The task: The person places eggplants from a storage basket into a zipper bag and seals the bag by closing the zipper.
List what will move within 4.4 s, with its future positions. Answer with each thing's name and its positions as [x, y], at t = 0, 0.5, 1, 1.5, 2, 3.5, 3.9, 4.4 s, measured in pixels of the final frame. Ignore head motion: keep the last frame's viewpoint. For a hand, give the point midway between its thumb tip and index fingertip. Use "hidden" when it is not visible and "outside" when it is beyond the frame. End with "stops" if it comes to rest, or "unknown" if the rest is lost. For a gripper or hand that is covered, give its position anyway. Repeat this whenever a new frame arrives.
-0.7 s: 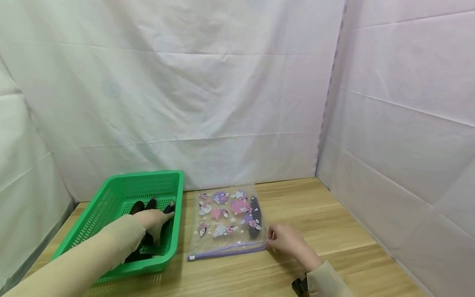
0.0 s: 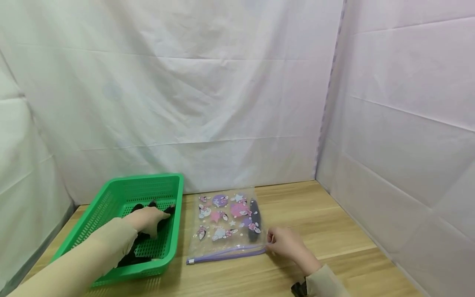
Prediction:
dark purple eggplant: [163, 219] [161, 216] [158, 214] [156, 211] [155, 209] [156, 199] stops
left hand: [162, 229] [158, 224] [156, 221] [155, 218] [154, 216] [150, 207] [150, 205] [154, 208]

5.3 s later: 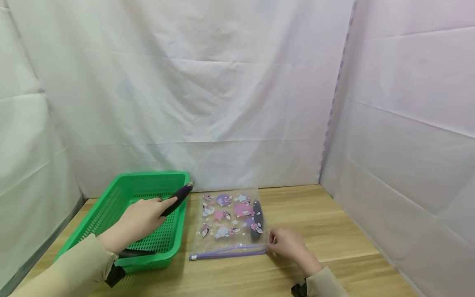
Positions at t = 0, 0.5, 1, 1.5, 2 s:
dark purple eggplant: [176, 200] [182, 203] [185, 204] [190, 207] hidden
left hand: [169, 210] [173, 214] [178, 216] [181, 216] unknown

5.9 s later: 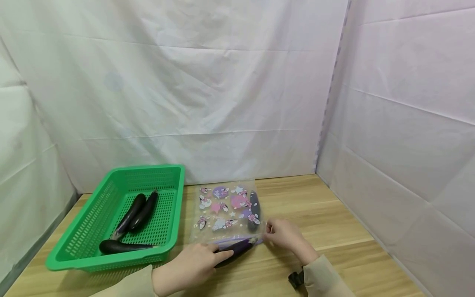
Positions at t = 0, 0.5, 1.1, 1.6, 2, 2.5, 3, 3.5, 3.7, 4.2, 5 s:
dark purple eggplant: [232, 253] [229, 252] [226, 249] [227, 247] [232, 239] [236, 234] [237, 229] stops
left hand: [224, 263] [220, 262] [218, 260] [221, 260] [226, 257] [230, 248] [233, 242] [236, 240] [236, 240] [236, 242] [233, 250]

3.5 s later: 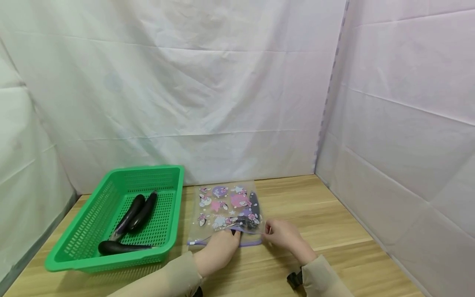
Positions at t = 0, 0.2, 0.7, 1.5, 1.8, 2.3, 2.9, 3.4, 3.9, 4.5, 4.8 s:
dark purple eggplant: [238, 227] [238, 227] [238, 227] [238, 229] [238, 229] [239, 226] [241, 222] [242, 220] stops
left hand: [235, 240] [236, 240] [235, 242] [233, 250] [233, 245] [236, 244] [241, 244] [244, 239] [245, 235] [245, 239] [242, 246]

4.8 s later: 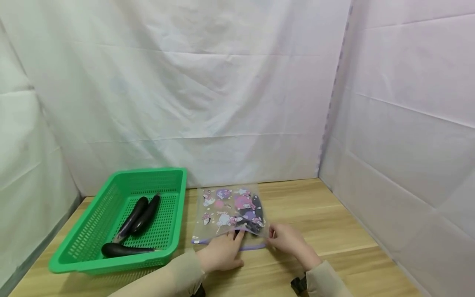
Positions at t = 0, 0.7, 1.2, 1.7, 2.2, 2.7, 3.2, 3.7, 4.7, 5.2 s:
left hand: [244, 249] [240, 254] [239, 264] [233, 278] [221, 267] [195, 229] [163, 202] [151, 199] [151, 214] [152, 217]

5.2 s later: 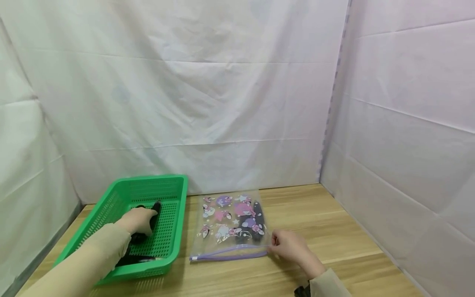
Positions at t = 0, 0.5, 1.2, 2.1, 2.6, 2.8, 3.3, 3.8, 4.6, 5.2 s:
dark purple eggplant: [149, 222] [150, 218] [147, 215] [147, 212] [147, 210] [146, 208] [147, 206] [147, 203] [153, 203] [157, 201]
left hand: [153, 225] [153, 224] [149, 216] [153, 209] [152, 210] [152, 208] [154, 202] [155, 198] [162, 198] [165, 196]

